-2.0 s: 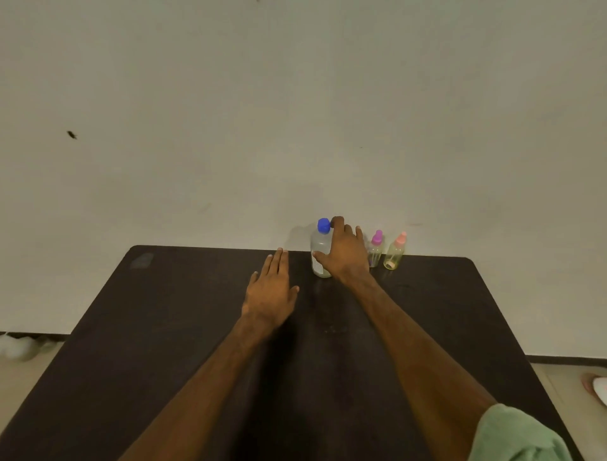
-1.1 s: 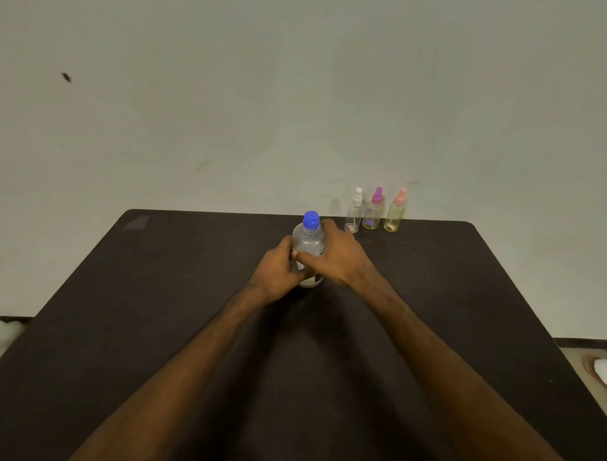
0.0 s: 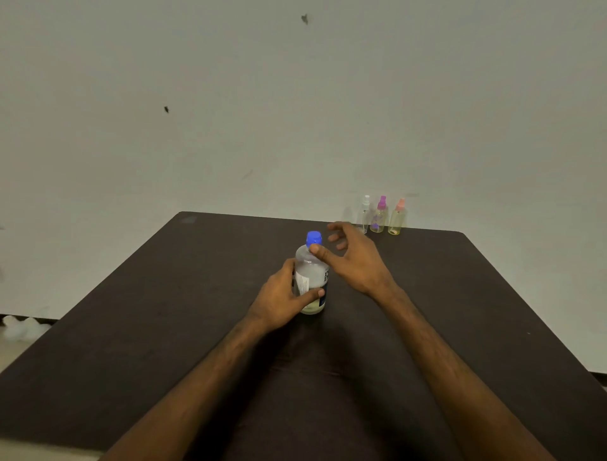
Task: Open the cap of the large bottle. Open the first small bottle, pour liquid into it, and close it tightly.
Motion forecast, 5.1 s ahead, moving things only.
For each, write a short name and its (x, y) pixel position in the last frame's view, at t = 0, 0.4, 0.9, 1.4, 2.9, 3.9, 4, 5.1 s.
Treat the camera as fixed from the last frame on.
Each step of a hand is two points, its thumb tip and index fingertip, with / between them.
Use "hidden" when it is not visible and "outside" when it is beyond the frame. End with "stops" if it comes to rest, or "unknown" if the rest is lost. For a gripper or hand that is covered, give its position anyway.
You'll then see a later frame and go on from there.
large clear bottle with blue and white label: (311, 278) (312, 279) (313, 278) (311, 279) (313, 279) (330, 274) stops
blue bottle cap: (314, 239) (314, 237) (314, 238) (314, 237) (354, 299) (360, 301) stops
left hand: (323, 292)/(305, 266) (323, 292)/(304, 265) (321, 292)/(305, 263) (321, 292)/(303, 264) (311, 307)/(296, 278) (302, 269)/(298, 246) (301, 268)/(298, 249) (301, 252)/(300, 251)
right hand: (311, 246)/(326, 228) (303, 244)/(313, 240) (312, 247)/(313, 221) (305, 247)/(304, 226) (349, 308)/(361, 282) (370, 238)/(384, 228) (367, 230)/(381, 222) (358, 212)/(371, 209)

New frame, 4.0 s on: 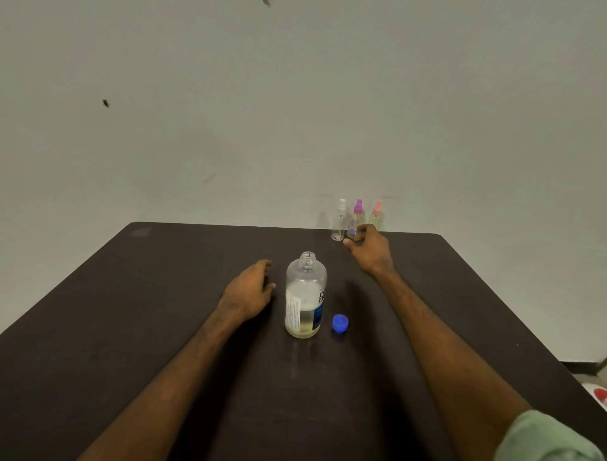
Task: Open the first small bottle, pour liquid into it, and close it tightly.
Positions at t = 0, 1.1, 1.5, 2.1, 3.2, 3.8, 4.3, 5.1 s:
small clear spray bottle: (339, 225) (331, 221) (306, 208) (187, 360) (189, 358) (178, 368) (181, 365) (183, 364)
white spray top with dip tube: (341, 204) (340, 202) (334, 173) (207, 304) (206, 307) (202, 312) stops
left hand: (272, 284)/(268, 262) (272, 265)/(271, 264) (241, 284)/(248, 276) (214, 319)/(218, 302) (224, 325)/(218, 304) stops
right hand: (344, 238)/(358, 229) (333, 217)/(347, 214) (318, 193)/(332, 183) (209, 327)/(213, 303) (212, 304)/(214, 301) (215, 320)/(198, 303) (206, 324)/(201, 289) (211, 319)/(202, 296)

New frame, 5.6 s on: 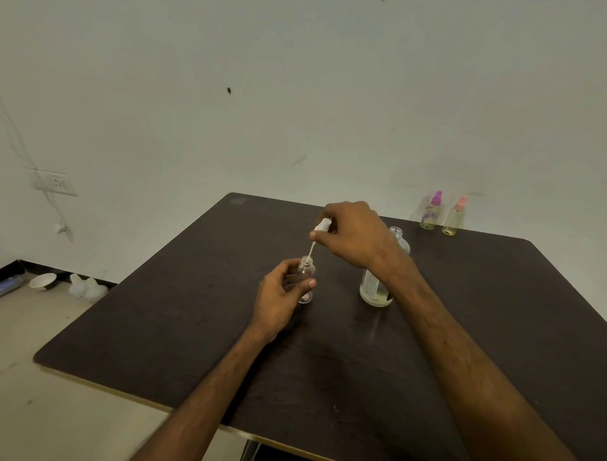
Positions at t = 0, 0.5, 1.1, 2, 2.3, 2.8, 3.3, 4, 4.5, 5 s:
large clear bottle with blue and white label: (381, 273) (381, 273) (381, 273) (369, 272) (367, 272) (374, 266) (368, 271) (381, 277) stops
small clear spray bottle: (305, 281) (277, 270) (289, 274) (301, 276) (300, 272) (350, 264) (332, 280) (336, 286) (329, 283) (327, 283)
white spray top with dip tube: (322, 226) (323, 281) (318, 288) stops
left hand: (312, 281)/(306, 261) (290, 269)/(276, 254) (302, 278)/(289, 259) (311, 277)/(304, 259) (312, 273)/(302, 256) (351, 277)/(344, 249) (340, 285)/(334, 261) (343, 291)/(337, 268) (340, 290)/(330, 266) (338, 291)/(327, 267)
right hand: (313, 229)/(324, 227) (318, 281)/(329, 276) (316, 289)/(331, 272) (353, 278)/(386, 245) (359, 277)/(394, 249) (346, 291)/(355, 261) (354, 278)/(379, 244) (369, 302)/(387, 249) (369, 299)/(379, 247) (376, 297)/(380, 244)

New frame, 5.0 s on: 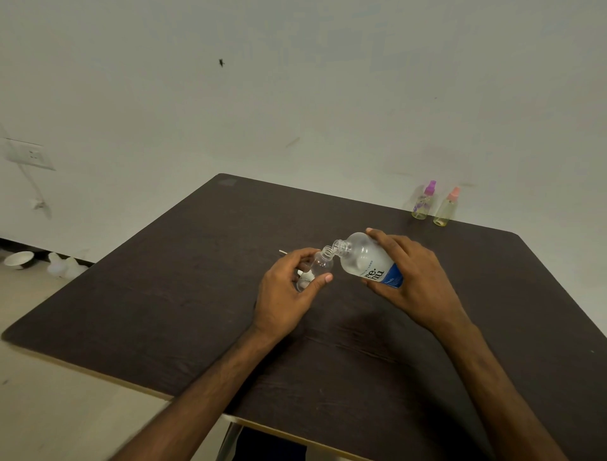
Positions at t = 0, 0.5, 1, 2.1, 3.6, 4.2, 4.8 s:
right hand: (366, 283)/(374, 230) (370, 280)/(373, 227) (373, 278)/(373, 226) stops

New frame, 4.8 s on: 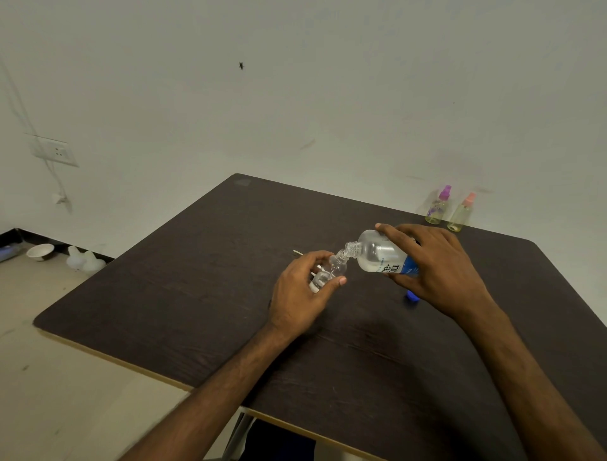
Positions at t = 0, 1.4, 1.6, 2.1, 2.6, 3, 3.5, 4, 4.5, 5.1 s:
small clear spray bottle: (329, 271) (329, 271) (329, 271) (328, 272) (329, 272) (328, 271) (329, 272) (329, 272) (323, 268) (301, 262)
left hand: (343, 278)/(332, 255) (344, 278)/(333, 256) (343, 278)/(332, 255) (343, 278)/(332, 255) (343, 278)/(331, 255) (343, 277)/(331, 255) (343, 278)/(332, 255) (343, 277)/(332, 255) (334, 270)/(323, 251) (312, 263)/(301, 247)
right hand: (389, 276)/(386, 223) (389, 277)/(385, 223) (390, 276)/(385, 223) (390, 277)/(385, 223) (390, 278)/(385, 222) (391, 276)/(385, 222) (389, 276)/(385, 223) (388, 277)/(384, 224) (367, 269)/(390, 227) (366, 255)/(397, 233)

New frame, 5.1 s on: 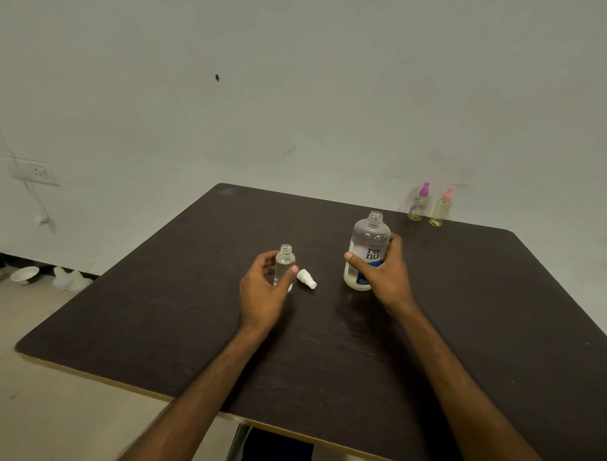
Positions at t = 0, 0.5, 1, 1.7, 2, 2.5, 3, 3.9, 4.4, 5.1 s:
white spray top with dip tube: (306, 278) (306, 278) (307, 278) (325, 218) (305, 219) (282, 241) (279, 239) (277, 245) stops
left hand: (296, 267)/(284, 253) (301, 272)/(288, 254) (299, 273)/(287, 255) (290, 272)/(280, 254) (289, 279)/(277, 255) (288, 284)/(278, 255) (288, 285)/(277, 258) (287, 283)/(276, 258) (287, 283)/(279, 261) (288, 282)/(279, 268)
right hand: (348, 256)/(378, 233) (349, 260)/(390, 232) (301, 280)/(309, 274) (328, 219)/(322, 206) (310, 219)/(301, 207) (293, 242)/(273, 237) (259, 244)/(301, 246) (264, 255)/(280, 246) (272, 250)/(269, 241) (269, 255)/(272, 241)

